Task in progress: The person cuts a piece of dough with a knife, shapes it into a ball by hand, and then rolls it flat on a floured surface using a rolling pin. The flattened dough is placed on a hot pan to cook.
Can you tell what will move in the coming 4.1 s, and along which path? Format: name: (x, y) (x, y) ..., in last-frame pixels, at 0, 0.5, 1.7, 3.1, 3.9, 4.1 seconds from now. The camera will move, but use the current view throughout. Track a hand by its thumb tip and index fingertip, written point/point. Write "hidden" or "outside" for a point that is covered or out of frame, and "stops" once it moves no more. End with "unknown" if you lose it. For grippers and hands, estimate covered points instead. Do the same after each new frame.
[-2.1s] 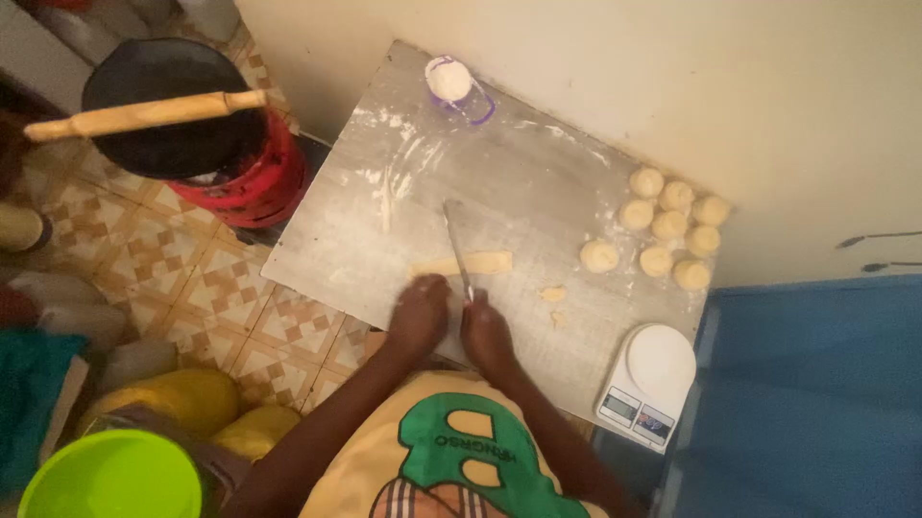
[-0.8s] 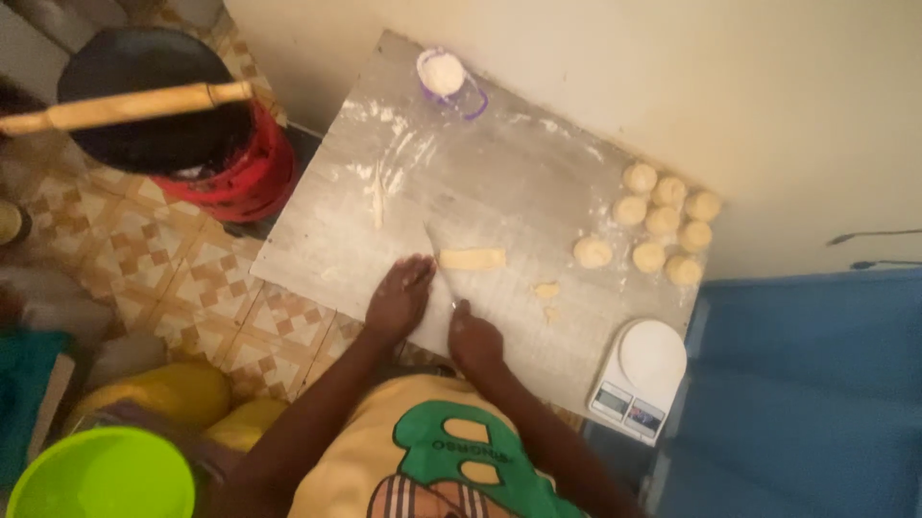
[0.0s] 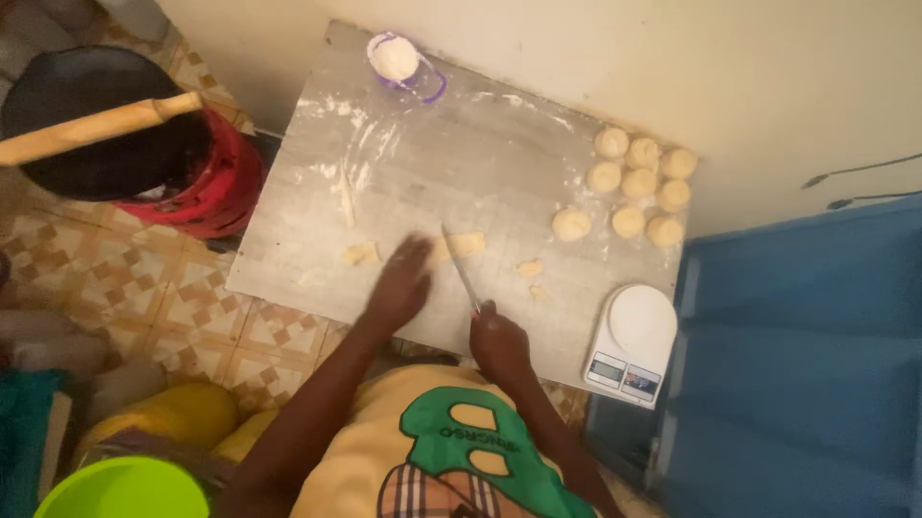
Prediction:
kitchen knife: (467, 285) (454, 271) (487, 288) (513, 285) (499, 260) (499, 260)
flat dough strip: (462, 246) (462, 246) (462, 246) (463, 245) (498, 274) (428, 273)
left hand: (427, 275)/(432, 248) (441, 273)/(443, 248) (442, 263)/(450, 248) (453, 252)/(449, 234) (477, 281)/(480, 268) (427, 281)/(420, 265)
right hand: (475, 315)/(485, 316) (463, 304)/(475, 301) (484, 333)/(500, 327) (515, 317)/(519, 320) (496, 289)/(490, 274) (591, 213)/(586, 207)

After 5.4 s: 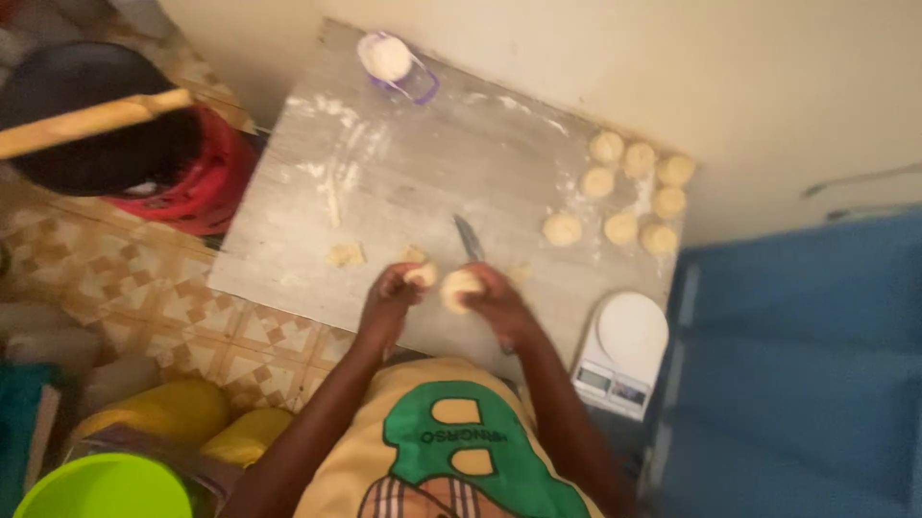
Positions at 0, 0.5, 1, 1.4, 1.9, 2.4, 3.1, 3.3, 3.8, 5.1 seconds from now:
coiled dough ball: (460, 291) (431, 314) (439, 312) (446, 311) (436, 307) (437, 308) (423, 303) (419, 296) (418, 303) (421, 296)
flat dough strip: (419, 275) (421, 289) (468, 284) (465, 295) (456, 290) (455, 288) (455, 294) (451, 286) (460, 270) (442, 275)
left hand: (418, 284)/(416, 265) (420, 296)/(419, 282) (442, 321)/(429, 301) (442, 314)/(447, 301) (436, 312)/(441, 289) (448, 315)/(443, 288) (427, 310)/(414, 281) (427, 300)/(412, 279) (428, 316)/(421, 282) (421, 298)/(426, 269)
right hand: (456, 298)/(459, 270) (426, 309)/(424, 267) (467, 291)/(467, 281) (472, 301)/(458, 292) (463, 291)/(450, 281) (453, 290)/(449, 280) (458, 298)/(451, 284) (452, 294)/(450, 281) (469, 268)/(472, 264) (434, 291)/(432, 265)

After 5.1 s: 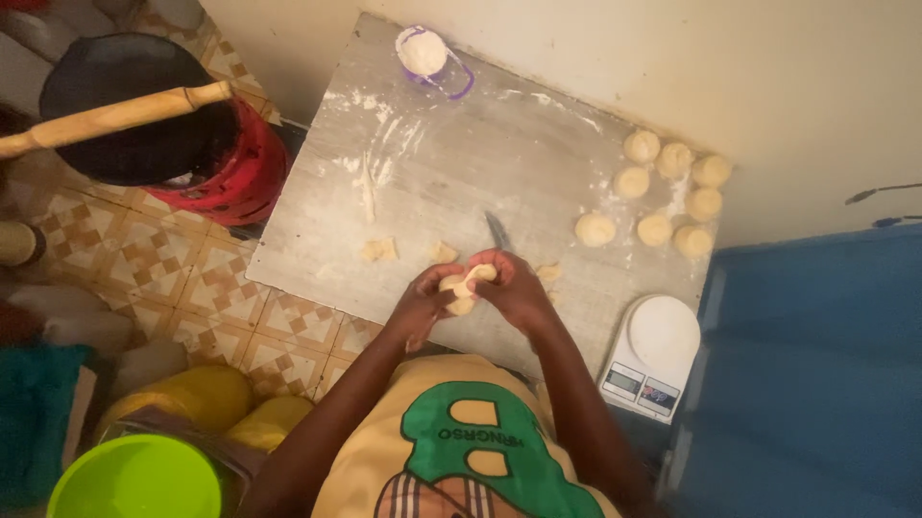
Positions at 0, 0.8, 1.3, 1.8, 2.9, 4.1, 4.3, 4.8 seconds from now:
coiled dough ball: (457, 294) (437, 266) (477, 277) (451, 265) (470, 271) (460, 260) (471, 269) (492, 280)
left hand: (457, 295)/(461, 266) (429, 259)/(424, 245) (483, 296)/(458, 277) (454, 273)/(445, 246) (498, 296)/(475, 257) (473, 258)/(442, 239) (472, 277)/(453, 256) (502, 286)/(479, 256)
right hand: (474, 289)/(472, 263) (497, 284)/(497, 270) (495, 275)/(491, 269) (477, 289)/(472, 272) (499, 272)/(495, 258) (484, 281)/(485, 271) (488, 285)/(483, 273) (490, 286)/(501, 259)

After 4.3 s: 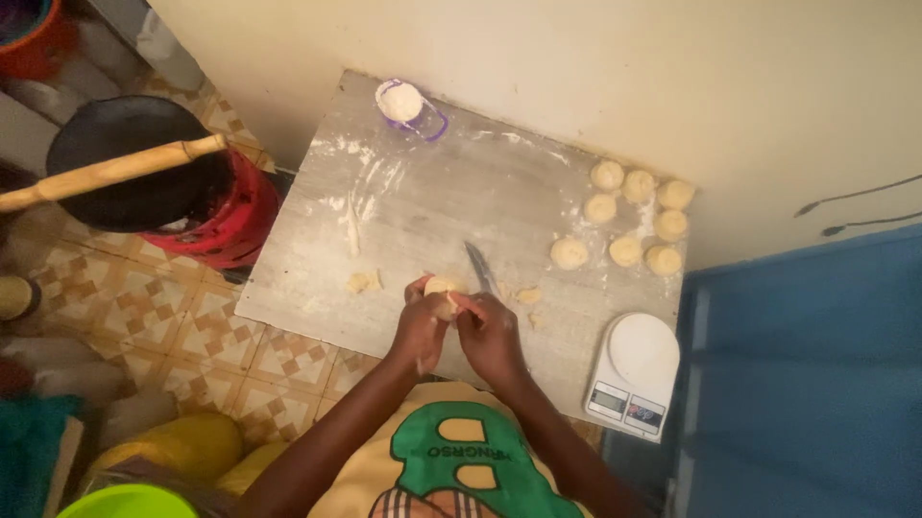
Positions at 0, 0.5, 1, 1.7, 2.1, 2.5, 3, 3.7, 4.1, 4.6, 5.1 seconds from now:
coiled dough ball: (445, 294) (465, 303) (485, 313) (570, 255) (628, 211) (627, 219) stops
coiled dough ball: (663, 259) (663, 259) (663, 259) (663, 259) (663, 259) (658, 258) (574, 294) (395, 311) stops
small flat dough piece: (428, 280) (428, 280) (428, 280) (428, 280) (428, 280) (428, 280) (428, 280) (419, 285) (407, 300) (413, 293) (408, 305)
left hand: (449, 303)/(432, 285) (475, 308)/(453, 282) (496, 325)/(481, 307) (439, 311)/(437, 290) (348, 327)/(356, 321) (348, 338)/(358, 332) (437, 317)/(436, 302) (415, 319)/(403, 296) (407, 307)/(403, 283) (382, 280)/(374, 274) (407, 308)/(409, 294)
right hand: (461, 308)/(456, 297) (464, 309)/(474, 284) (507, 281)/(485, 296) (564, 263)/(574, 256) (633, 199)/(643, 200) (658, 263)/(672, 264) (566, 295)/(587, 292) (420, 293)/(424, 285) (402, 315)/(410, 280) (445, 308)/(442, 294) (410, 314)/(408, 302)

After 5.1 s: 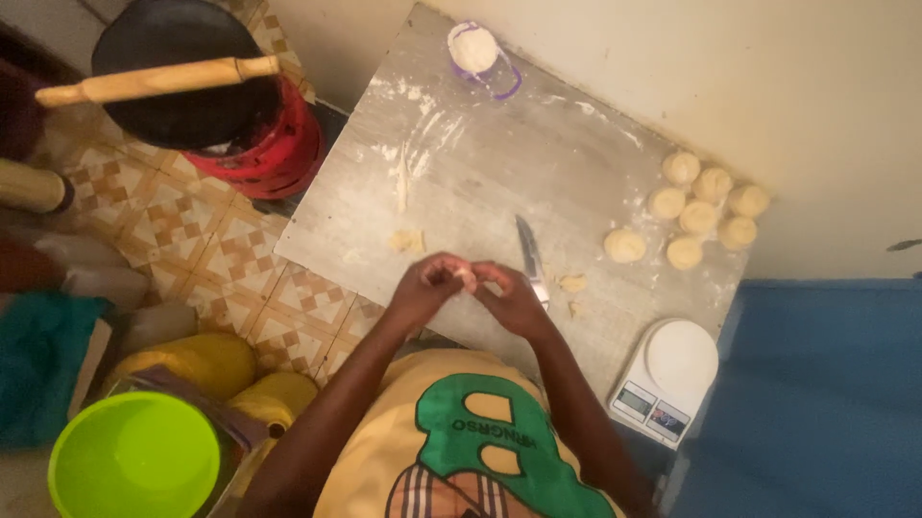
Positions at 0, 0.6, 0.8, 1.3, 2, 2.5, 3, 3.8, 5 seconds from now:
coiled dough ball: (444, 274) (445, 273) (453, 280) (465, 296) (470, 305) (470, 315) (456, 294) (440, 271) (459, 279)
small flat dough piece: (467, 275) (472, 276) (478, 275) (499, 283) (485, 307) (491, 309) (482, 292) (477, 279) (489, 273)
left hand: (467, 279)/(471, 265) (443, 282)/(430, 271) (453, 293)/(451, 274) (463, 293)/(465, 283) (470, 295)/(472, 282) (471, 315)/(472, 293) (458, 284)/(454, 274) (449, 264)/(437, 248) (468, 285)/(454, 256)
right hand: (466, 285)/(464, 271) (475, 280)/(472, 265) (472, 278)/(471, 266) (502, 283)/(501, 277) (477, 314)/(485, 307) (497, 315)/(493, 304) (495, 302)/(490, 289) (482, 296)/(481, 285) (496, 281)/(495, 273)

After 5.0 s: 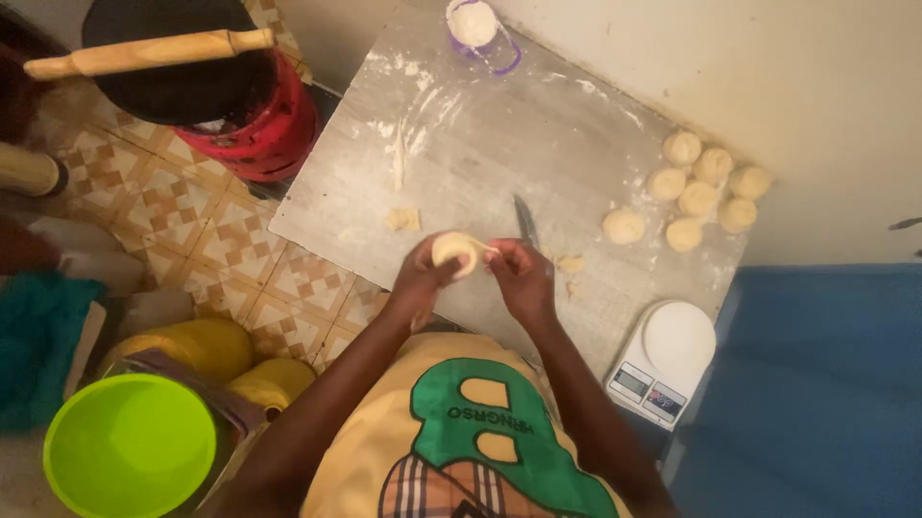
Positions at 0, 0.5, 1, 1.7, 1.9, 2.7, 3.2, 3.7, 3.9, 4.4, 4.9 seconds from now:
coiled dough ball: (454, 255) (467, 258) (450, 244) (462, 242) (468, 237) (518, 249) (528, 269) (726, 257) (717, 259) (743, 259) (743, 259)
small flat dough piece: (402, 219) (402, 219) (402, 219) (402, 219) (402, 219) (402, 219) (402, 219) (402, 219) (402, 219) (429, 227) (508, 264)
left hand: (463, 260)/(449, 232) (482, 279)/(451, 232) (449, 240)/(437, 225) (473, 246)/(458, 227) (467, 255)/(459, 225) (507, 264)/(486, 229) (516, 282)/(503, 260) (411, 238)/(406, 234) (396, 231)/(381, 209) (435, 228)/(437, 222) (518, 276)/(513, 253)
right hand: (491, 256)/(490, 248) (489, 257)/(491, 242) (479, 257)/(480, 247) (475, 266)/(472, 258) (478, 270)/(472, 256) (495, 266)/(515, 225) (508, 243)/(508, 257) (695, 257)/(702, 247) (703, 251)/(737, 251) (562, 243)/(578, 226) (516, 265)/(517, 250)

